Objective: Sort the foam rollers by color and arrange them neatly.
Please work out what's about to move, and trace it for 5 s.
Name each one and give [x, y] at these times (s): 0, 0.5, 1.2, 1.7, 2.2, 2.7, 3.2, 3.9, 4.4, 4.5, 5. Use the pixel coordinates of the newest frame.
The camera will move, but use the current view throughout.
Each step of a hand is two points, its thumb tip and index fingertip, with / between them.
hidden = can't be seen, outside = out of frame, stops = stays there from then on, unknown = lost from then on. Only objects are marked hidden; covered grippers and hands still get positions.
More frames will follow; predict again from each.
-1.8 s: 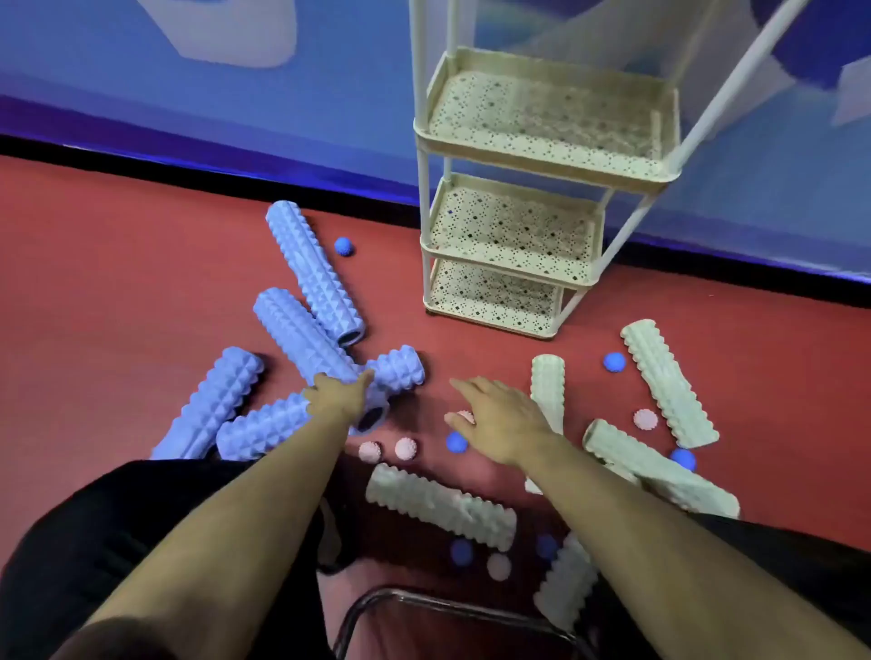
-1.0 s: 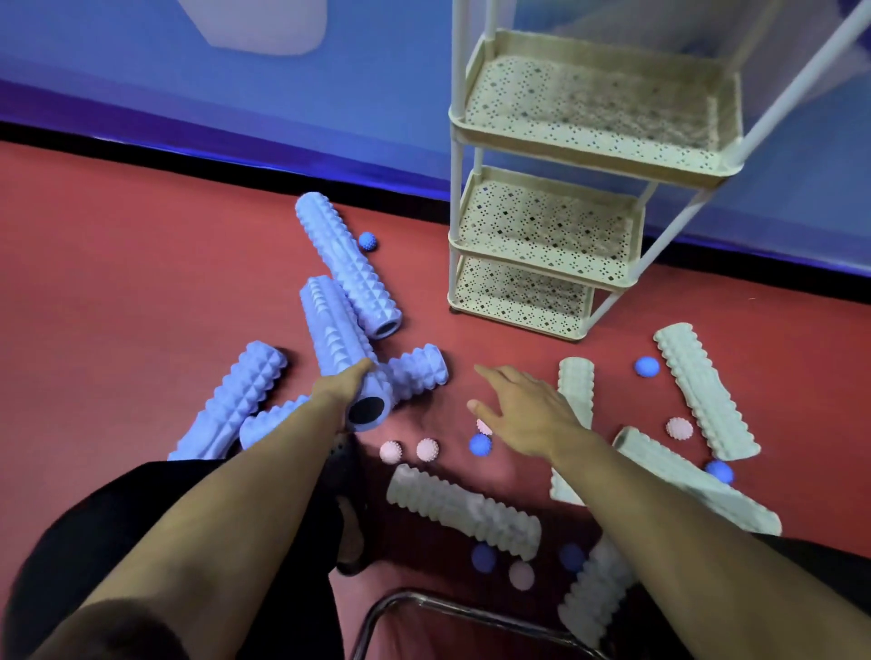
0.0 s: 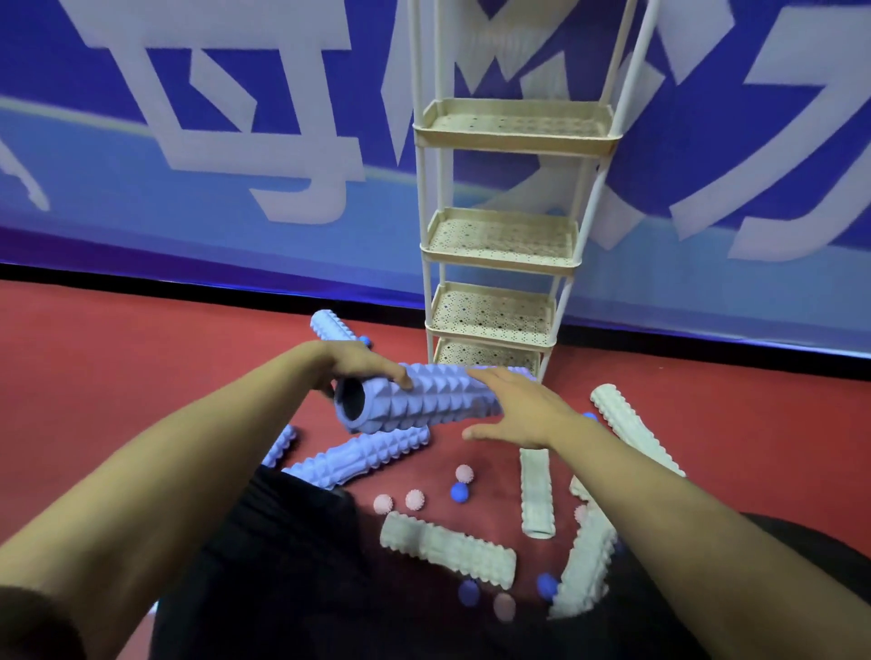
long blue foam roller: [438, 395] [533, 418] [605, 426] [697, 441] [706, 459] [676, 442] [688, 446] stops
long blue foam roller: [354, 457] [354, 457] [354, 457] [354, 457] [354, 457] [354, 457] [354, 457] [349, 438] [429, 404] [463, 407] [566, 418]
left hand: [412, 389]/[391, 370] [460, 419]/[459, 377] [504, 389]/[485, 358] [611, 410]/[593, 390] [615, 432]/[599, 422] [582, 431]/[566, 420] [458, 433]/[441, 424] [381, 464]/[363, 434] [452, 433]/[440, 409] [485, 424]/[472, 412] [588, 426]/[578, 431]
right hand: [465, 434]/[469, 368] [529, 451]/[529, 377] [578, 435]/[588, 428] [682, 439]/[710, 445] [693, 452]/[730, 453] [669, 441]/[686, 428] [522, 416]/[525, 396] [456, 440]/[458, 419] [514, 422]/[522, 407] [549, 425]/[560, 413] [631, 446]/[653, 448]

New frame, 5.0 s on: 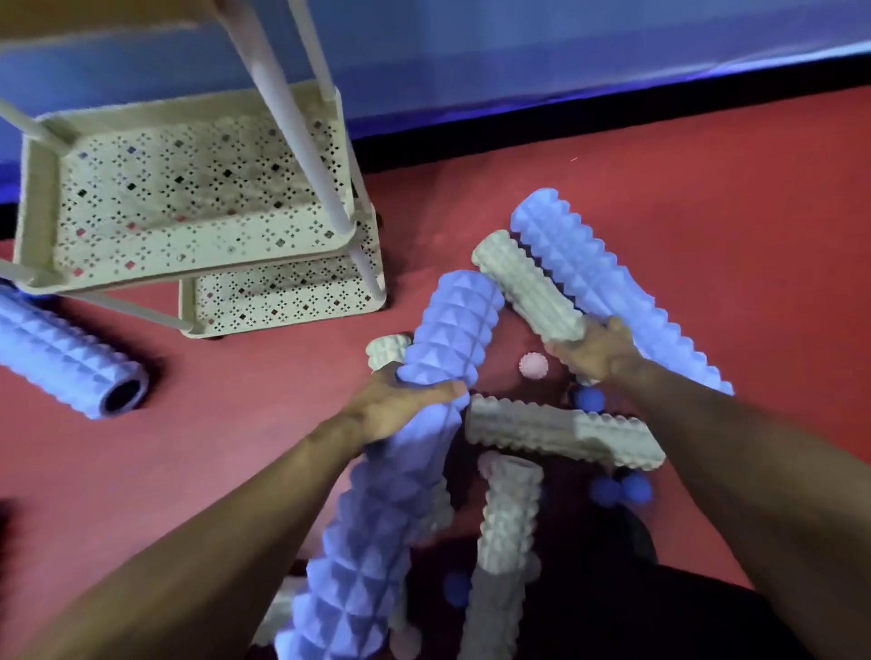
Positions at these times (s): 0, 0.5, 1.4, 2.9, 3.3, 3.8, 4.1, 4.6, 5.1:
long blue foam roller: [616, 295] [616, 295] [616, 295] [616, 295] [608, 295] [587, 266] [605, 271] stops
long blue foam roller: [406, 435] [440, 428] [573, 311] [557, 305] [549, 302] stops
short white foam roller: [536, 299] [522, 356] [483, 309] stops
left hand: [463, 388]/[450, 387] [485, 382]/[477, 374] [511, 309]/[487, 307] [514, 362]/[508, 330] [515, 348]/[500, 327] [519, 351]/[504, 325] [486, 351]/[467, 320] [75, 494]/[55, 461] outside
right hand: [544, 347]/[575, 328] [518, 394]/[523, 334] [550, 317]/[571, 289] [560, 336]/[584, 296] [608, 279]/[645, 263] [591, 290]/[620, 258] [541, 318]/[559, 284] [191, 442]/[205, 371] [7, 576]/[9, 500]

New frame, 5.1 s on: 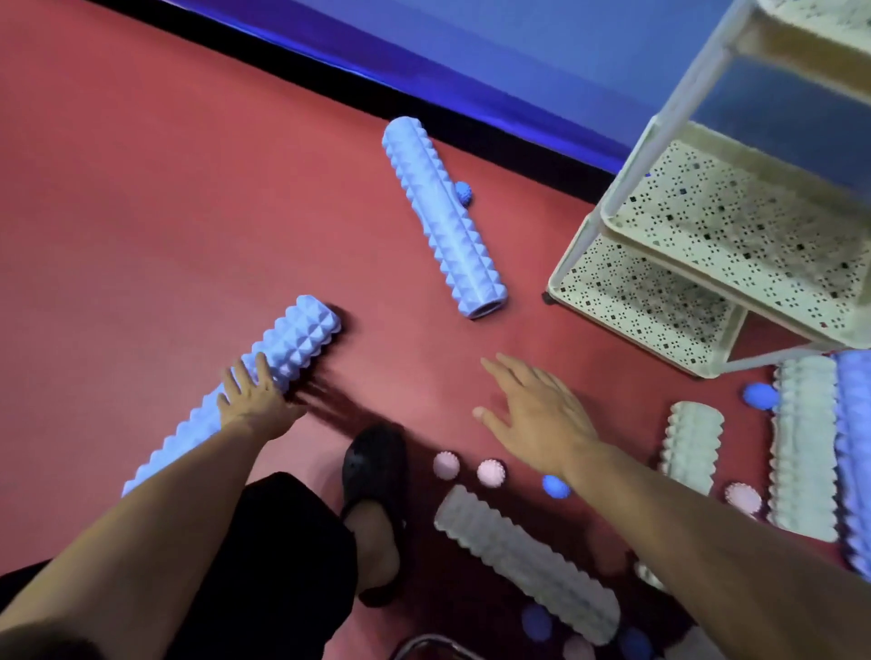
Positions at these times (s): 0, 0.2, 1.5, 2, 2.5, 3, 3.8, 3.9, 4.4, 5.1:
long blue foam roller: [231, 401] [232, 400] outside outside outside outside outside stops
short white foam roller: [804, 446] [804, 446] [804, 446] [804, 446] [804, 446] [804, 446] [762, 458] [740, 475] [726, 511] [719, 503]
left hand: [307, 409]/[255, 360] [288, 420]/[227, 377] outside outside [853, 474]/[804, 420] [839, 484]/[803, 439] [734, 460]/[702, 421] [732, 462]/[701, 421] [713, 449]/[669, 403] [489, 284]/[443, 295]
right hand: [478, 404]/[487, 352] [460, 411]/[467, 362] outside outside outside outside [764, 519]/[800, 499] [748, 540]/[780, 520] [741, 537]/[759, 546] [590, 384]/[605, 363]

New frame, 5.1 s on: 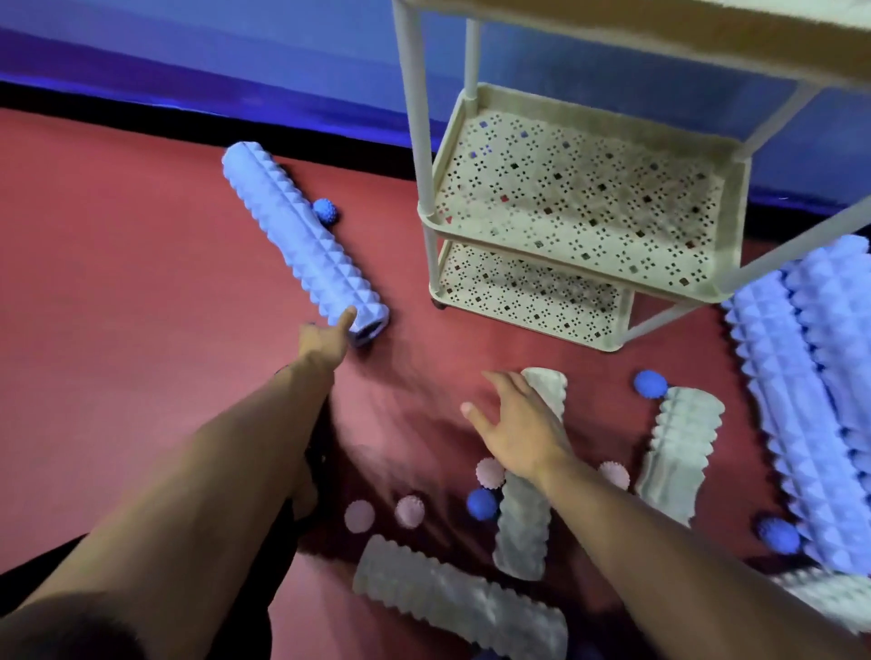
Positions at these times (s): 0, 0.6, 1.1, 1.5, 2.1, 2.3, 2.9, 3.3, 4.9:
long blue foam roller: [305, 242] [301, 266] [267, 330] [284, 397] [526, 631] [701, 651] outside outside outside
blue spiky massage ball: [777, 535] [777, 535] [777, 535] [777, 535] [777, 535] [777, 535] [777, 535] [777, 535] [598, 454]
left hand: [354, 307]/[315, 329] [365, 309]/[348, 327] [332, 407]/[296, 426] [321, 593]/[279, 608] outside outside outside [846, 509]/outside [612, 459]/[589, 440]
right hand: [465, 399]/[486, 367] [460, 397]/[480, 353] [481, 452]/[515, 366] outside/[643, 529] outside outside outside outside outside

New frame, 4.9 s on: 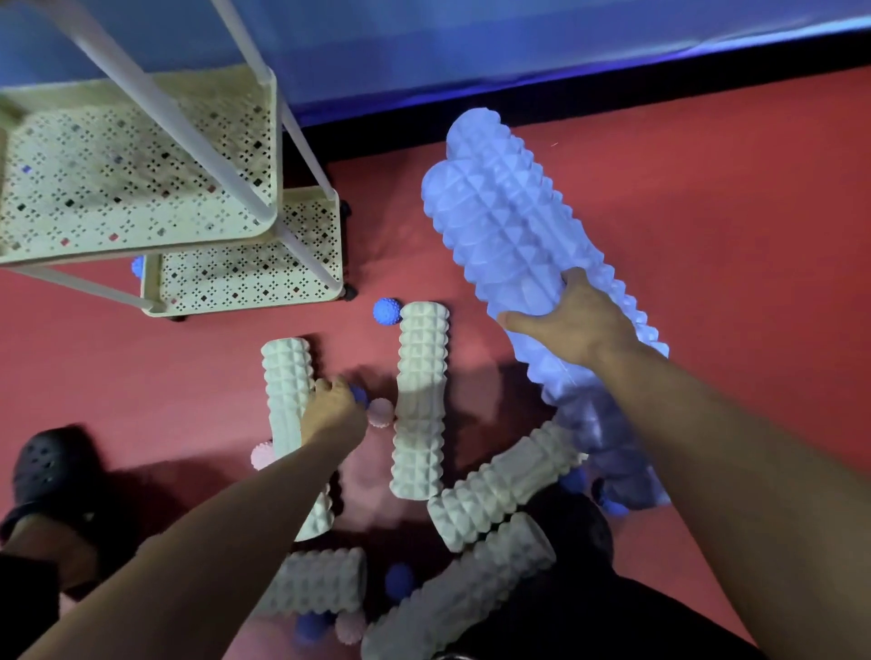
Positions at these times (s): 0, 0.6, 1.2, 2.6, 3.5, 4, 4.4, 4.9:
long blue foam roller: [542, 320] [444, 283] [446, 295] [443, 309] stops
short white foam roller: [421, 400] [390, 420] [392, 418] [380, 405] stops
short white foam roller: [295, 433] [295, 433] [295, 433] [295, 433] [295, 432] [302, 436] [253, 433] [100, 417]
blue spiky massage ball: [357, 396] [332, 413] stops
left hand: [358, 397]/[342, 388] [412, 393]/[367, 401] [376, 404]/[382, 391] [151, 608]/[154, 551] [285, 435]/[286, 452] [303, 446]/[303, 467] [252, 435]/[266, 457] [113, 423]/[78, 442]
right hand: [502, 314]/[552, 293] [409, 284]/[462, 266] [441, 315]/[466, 284] [176, 645]/[215, 569] [272, 434]/[267, 469] [317, 432]/[289, 470] [303, 433]/[312, 457] [248, 437]/[263, 447]

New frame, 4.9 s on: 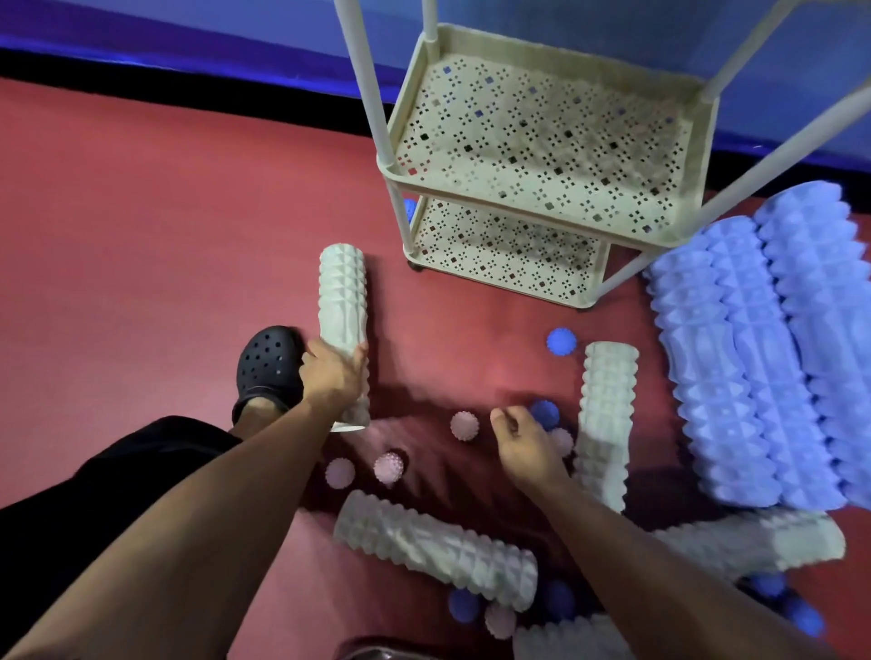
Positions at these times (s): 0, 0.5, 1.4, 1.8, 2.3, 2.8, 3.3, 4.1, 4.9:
short white foam roller: [604, 427] [604, 427] [607, 421] [454, 378] [387, 348] stops
short white foam roller: [437, 550] [437, 550] [437, 550] [437, 550] [437, 550] [437, 550] [435, 548] [436, 486] [349, 353]
left hand: [365, 348]/[322, 352] [366, 367]/[332, 354] [419, 356]/[407, 355] [472, 400]/[474, 389] [411, 362]/[377, 354] [403, 372]/[377, 346] [431, 580]/[441, 514] [413, 494]/[448, 432] [371, 357]/[325, 348]
right hand: [497, 415]/[499, 427] [520, 394]/[536, 383] [584, 388]/[627, 399] [448, 344]/[466, 354] [463, 374]/[465, 396] [458, 409]/[462, 422] [490, 501]/[503, 464] [437, 526]/[460, 506] [454, 456]/[473, 413]

